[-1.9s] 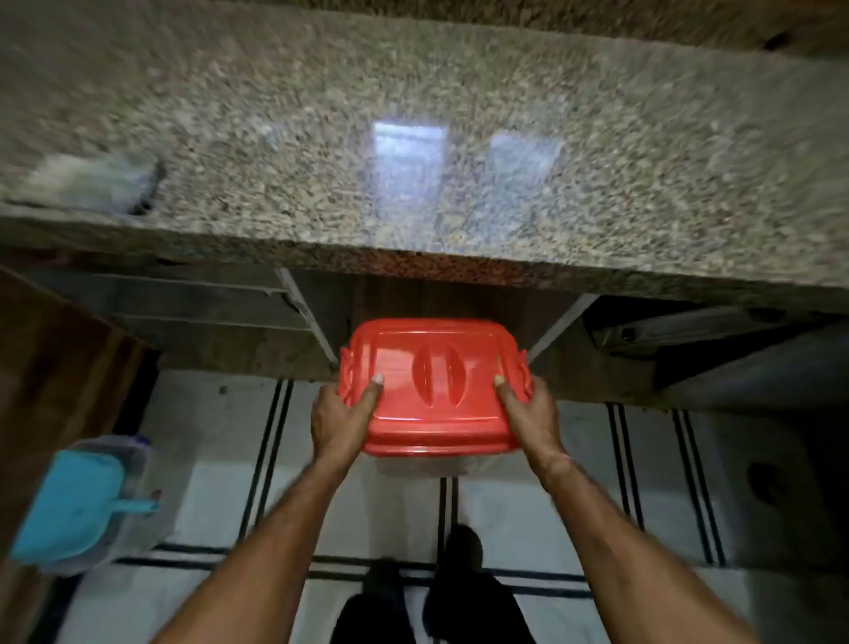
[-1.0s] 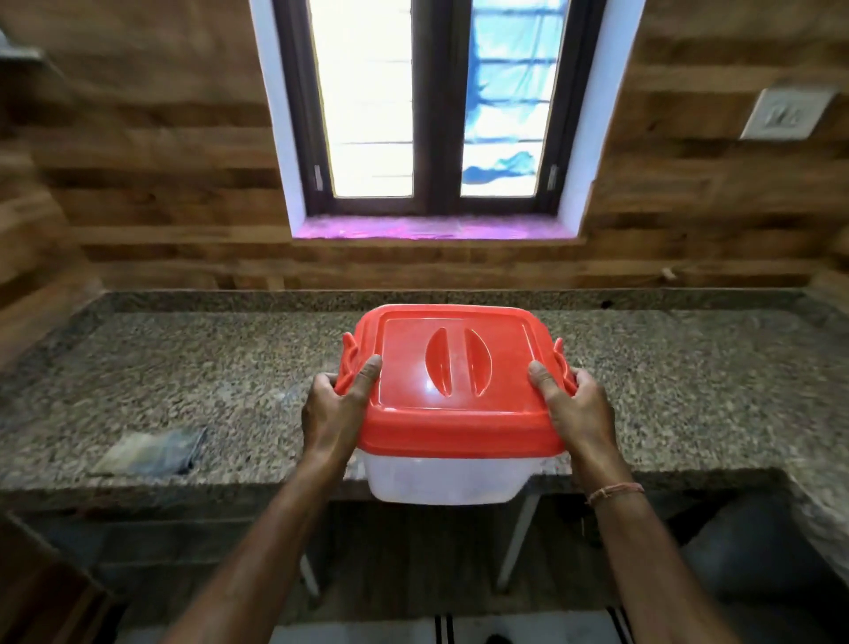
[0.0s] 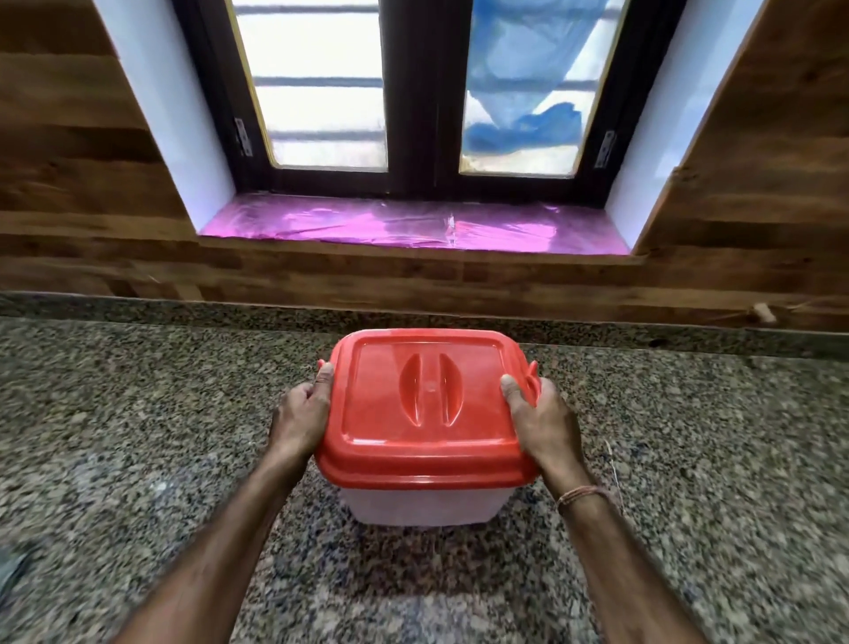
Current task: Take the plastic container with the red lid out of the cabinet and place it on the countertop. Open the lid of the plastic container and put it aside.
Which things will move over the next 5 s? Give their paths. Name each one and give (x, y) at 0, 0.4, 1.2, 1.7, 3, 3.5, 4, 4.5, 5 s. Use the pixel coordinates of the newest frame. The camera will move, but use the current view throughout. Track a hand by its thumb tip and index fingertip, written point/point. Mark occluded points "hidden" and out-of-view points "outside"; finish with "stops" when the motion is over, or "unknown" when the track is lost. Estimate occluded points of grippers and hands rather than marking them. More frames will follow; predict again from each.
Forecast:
red plastic lid: (430, 401) (430, 402) (429, 400) (422, 400) (670, 423) (593, 473) stops
clear plastic container: (427, 501) (424, 502) (417, 502) (409, 505) (404, 419) (410, 421) (408, 422) (429, 433) (429, 433)
left hand: (329, 361)/(334, 403) (320, 400)/(337, 425) (361, 372)/(341, 372) (359, 373)/(335, 368) (549, 391)/(508, 397) (541, 391)/(504, 401) (542, 390)/(504, 400) (492, 363)/(446, 349) (71, 296)/(49, 289)
right hand: (507, 372)/(527, 383) (509, 372)/(523, 392) (545, 399)/(527, 406) (523, 371)/(529, 368) (758, 435)/(754, 416) (648, 475)/(669, 456) (645, 478)/(669, 464) (585, 363)/(589, 357) (219, 264)/(241, 261)

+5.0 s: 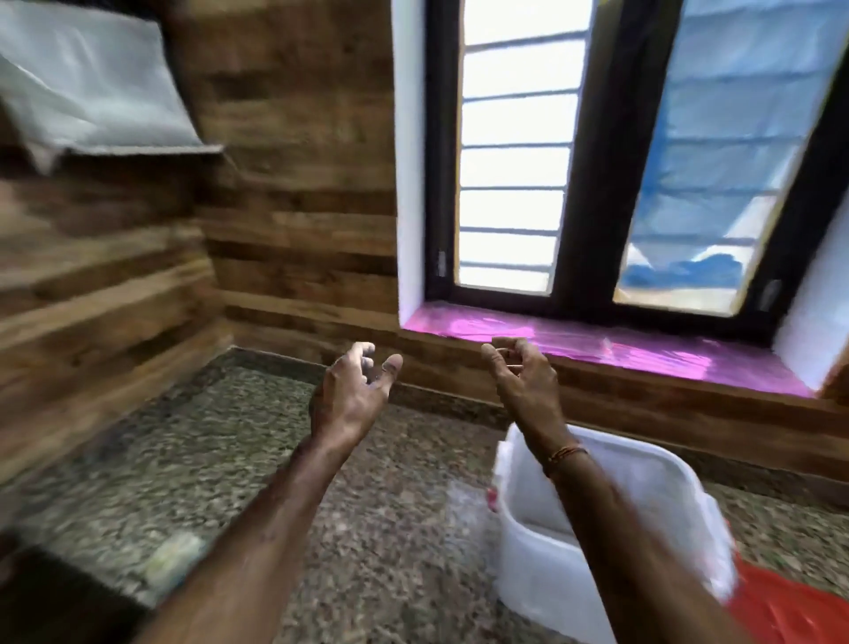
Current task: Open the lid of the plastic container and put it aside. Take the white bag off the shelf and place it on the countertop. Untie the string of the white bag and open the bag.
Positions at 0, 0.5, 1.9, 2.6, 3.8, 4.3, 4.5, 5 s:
white zippered flour bag: (90, 82) (90, 82) (76, 100) (195, 181) (353, 525) (345, 527) (349, 523) (348, 513)
left hand: (400, 355)/(375, 349) (148, 186)/(118, 172) outside (120, 73)/(101, 80) (307, 499)/(279, 513) (251, 518)/(236, 526) (256, 493)/(245, 496) (221, 495)/(225, 493)
right hand: (482, 347)/(488, 347) (255, 179)/(268, 184) (115, 34)/(111, 34) (239, 105)/(252, 110) (416, 462)/(417, 460) (381, 464)/(383, 462) (295, 517)/(303, 495) (243, 513)/(264, 519)

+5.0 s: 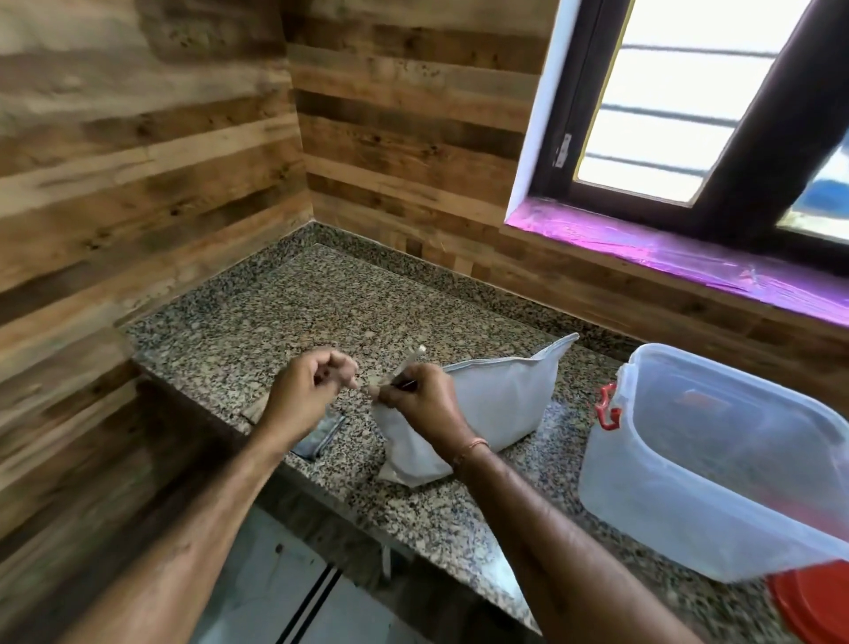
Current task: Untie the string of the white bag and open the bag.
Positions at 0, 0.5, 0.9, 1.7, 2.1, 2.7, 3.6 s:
white zippered flour bag: (471, 409) (444, 422) (458, 424) (481, 410) (472, 409) (473, 415) (474, 426)
left hand: (354, 370)/(357, 369) (385, 413)/(366, 422) (462, 394)/(441, 376) (440, 396)/(419, 398) (403, 424)/(380, 397) (370, 402)/(375, 407) (392, 411)/(401, 451)
right hand: (372, 391)/(388, 399) (438, 365)/(457, 375) (481, 352)/(499, 360) (573, 317)/(569, 331) (560, 315)/(553, 328) (561, 321)/(554, 336) (540, 344)/(554, 358)

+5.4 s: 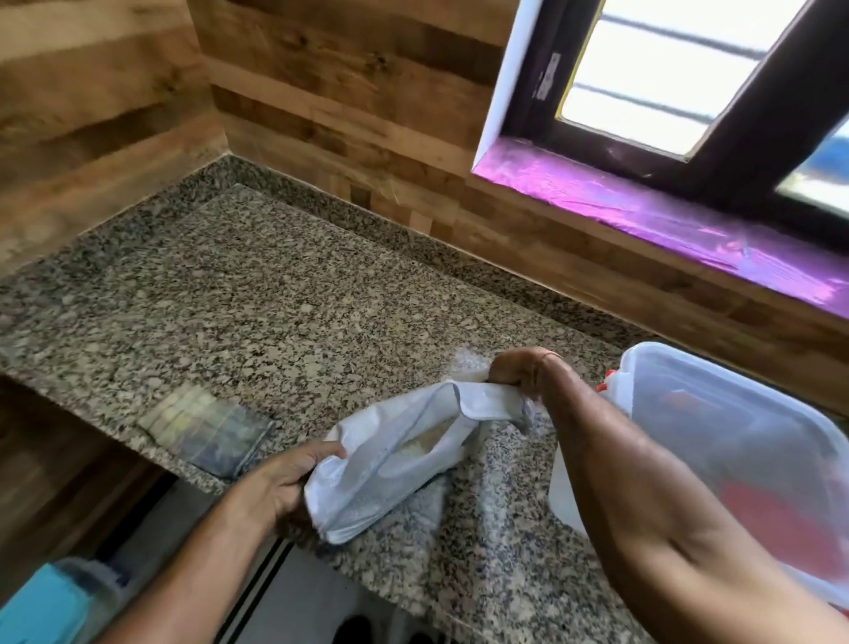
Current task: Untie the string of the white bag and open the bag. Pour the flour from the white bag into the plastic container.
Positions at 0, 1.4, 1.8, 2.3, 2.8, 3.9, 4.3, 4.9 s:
white zippered flour bag: (405, 449) (767, 398) (769, 407) (789, 428) (807, 457) (776, 455) (778, 461) (803, 447)
left hand: (353, 466)/(364, 457) (736, 368)/(693, 360) (691, 388)/(679, 365) (698, 395)/(682, 362) (815, 455)/(732, 408) (719, 376)/(692, 379) outside/(846, 369) outside
right hand: (490, 392)/(492, 397) outside (846, 424)/outside outside outside/(842, 390) outside outside outside

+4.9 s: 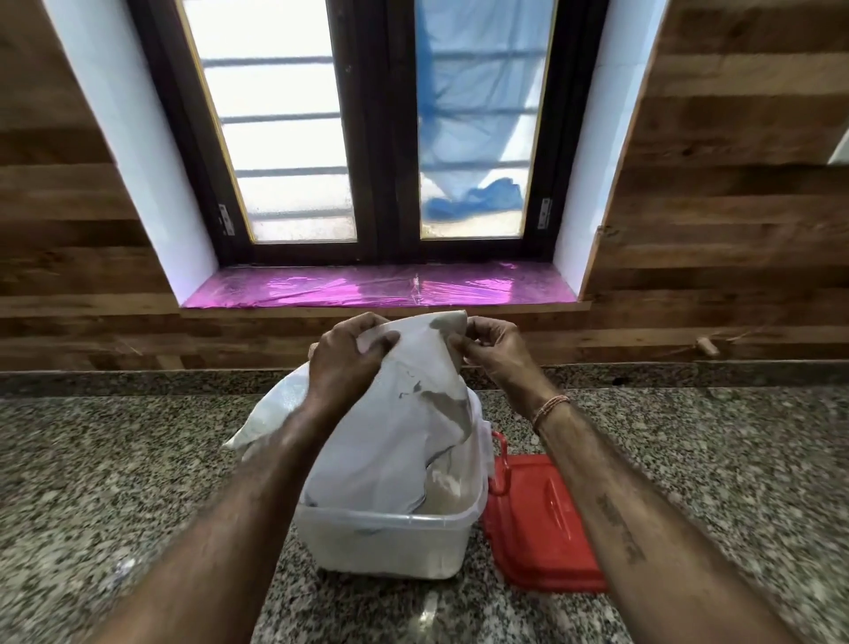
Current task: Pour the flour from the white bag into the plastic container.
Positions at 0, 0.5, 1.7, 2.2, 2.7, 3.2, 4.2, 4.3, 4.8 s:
left hand: (395, 332)/(390, 335) (396, 312)/(393, 327) (436, 289)/(430, 294) (403, 319)/(394, 332) (406, 313)/(397, 337) (405, 320)/(398, 330) (410, 359)/(399, 362) (399, 361)/(374, 353) (357, 363)/(333, 372)
right hand: (450, 340)/(445, 334) (456, 380)/(455, 383) (452, 381)/(462, 387) (452, 321)/(435, 325) (456, 325)/(433, 326) (455, 340)/(469, 316) (425, 362)/(435, 360) (437, 348)/(450, 356) (385, 353)/(410, 360)

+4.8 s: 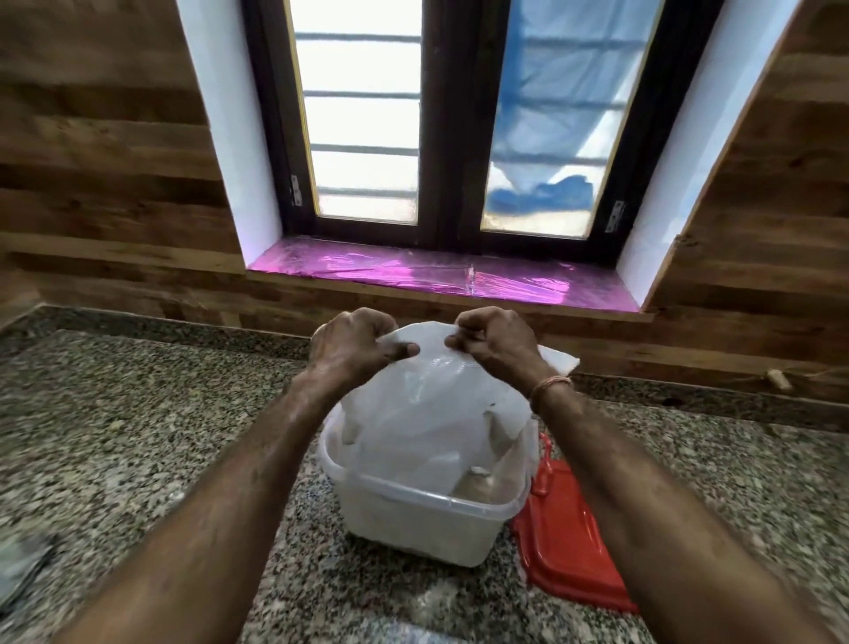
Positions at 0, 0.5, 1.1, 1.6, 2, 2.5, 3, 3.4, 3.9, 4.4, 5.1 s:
left hand: (417, 342)/(392, 347) (371, 396)/(368, 385) (377, 387)/(370, 389) (372, 404)/(363, 398) (358, 406)/(346, 412) (389, 364)/(385, 346) (383, 382)/(385, 382) (364, 383)/(365, 406) (364, 382)/(367, 395) (367, 370)/(371, 363) (364, 369)/(367, 382)
right hand: (444, 337)/(468, 346) (469, 323)/(477, 341) (421, 329)/(422, 318) (431, 315)/(437, 320) (442, 313)/(445, 318) (400, 330)/(402, 329) (368, 315)/(388, 333) (375, 316)/(379, 319) (403, 326)/(401, 331) (357, 340)/(369, 346) (366, 318)/(379, 331)

